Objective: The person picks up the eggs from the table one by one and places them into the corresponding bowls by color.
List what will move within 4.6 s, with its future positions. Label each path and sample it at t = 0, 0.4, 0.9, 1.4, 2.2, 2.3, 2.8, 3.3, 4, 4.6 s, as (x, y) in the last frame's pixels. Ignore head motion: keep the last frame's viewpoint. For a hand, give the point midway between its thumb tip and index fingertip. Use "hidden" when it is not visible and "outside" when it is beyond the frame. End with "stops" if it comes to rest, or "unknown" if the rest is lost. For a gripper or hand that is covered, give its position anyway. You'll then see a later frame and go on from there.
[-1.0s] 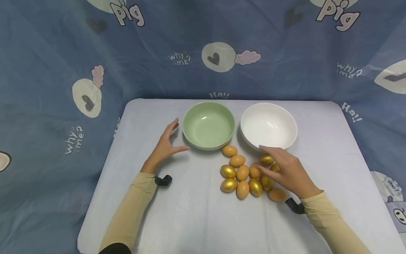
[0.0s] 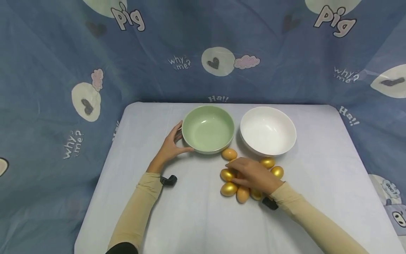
golden egg: (227, 175) (227, 176) (227, 176) (228, 175) (227, 167) (227, 165) (223, 154) (219, 142) (209, 128) (201, 123)
right hand: (223, 173) (219, 178) (220, 177) (221, 177) (221, 169) (220, 166) (216, 155) (211, 143) (202, 129) (193, 124)

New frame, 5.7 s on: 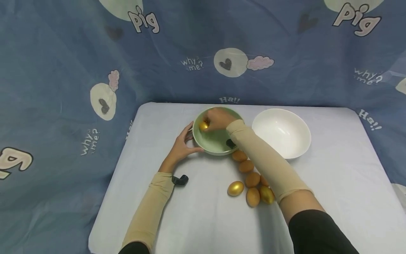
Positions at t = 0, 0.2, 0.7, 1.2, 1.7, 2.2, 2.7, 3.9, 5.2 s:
golden egg: (204, 126) (205, 127) (205, 129) (211, 133) stops
golden egg: (235, 188) (235, 188) (235, 188) (235, 188) (235, 188) (235, 188) (235, 188) (237, 189) (235, 168)
right hand: (198, 128) (199, 129) (200, 131) (197, 128) (201, 137) (216, 166) (231, 184) (229, 190) (228, 169)

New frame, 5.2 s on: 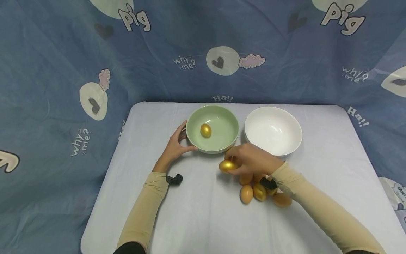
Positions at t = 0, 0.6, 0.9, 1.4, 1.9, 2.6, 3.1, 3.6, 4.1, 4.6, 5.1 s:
golden egg: (228, 166) (221, 142) (218, 132) (212, 121) (208, 120) (208, 124) stops
right hand: (221, 167) (214, 144) (211, 134) (205, 123) (202, 122) (203, 126) (202, 124) (200, 121) (203, 131) (216, 149) (234, 170)

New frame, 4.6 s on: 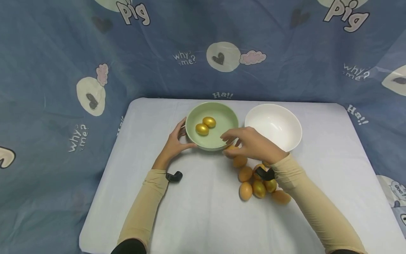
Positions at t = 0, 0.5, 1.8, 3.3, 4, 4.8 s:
golden egg: (259, 189) (259, 189) (259, 188) (259, 188) (258, 187) (255, 180)
right hand: (216, 147) (235, 168) (249, 189) (249, 189) (249, 188) (247, 181)

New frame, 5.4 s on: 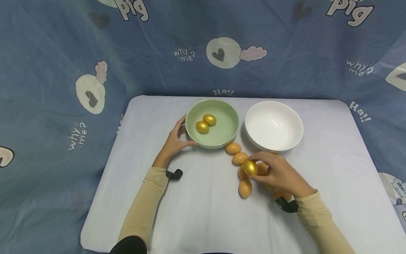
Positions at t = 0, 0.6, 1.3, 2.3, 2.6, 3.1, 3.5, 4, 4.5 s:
golden egg: (251, 168) (246, 155) (242, 140) (228, 117) (223, 114) (219, 113) (217, 114) (213, 116) (213, 117)
right hand: (243, 169) (239, 157) (235, 142) (221, 119) (216, 115) (212, 113) (209, 114) (206, 117) (205, 120)

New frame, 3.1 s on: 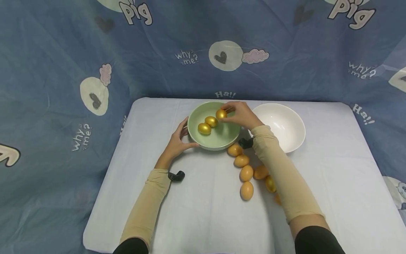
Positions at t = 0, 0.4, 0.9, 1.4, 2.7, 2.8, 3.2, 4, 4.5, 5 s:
right hand: (214, 115) (211, 116) (208, 119) (207, 122) (233, 140) (237, 146) (254, 167) (263, 178) (262, 182) (262, 182)

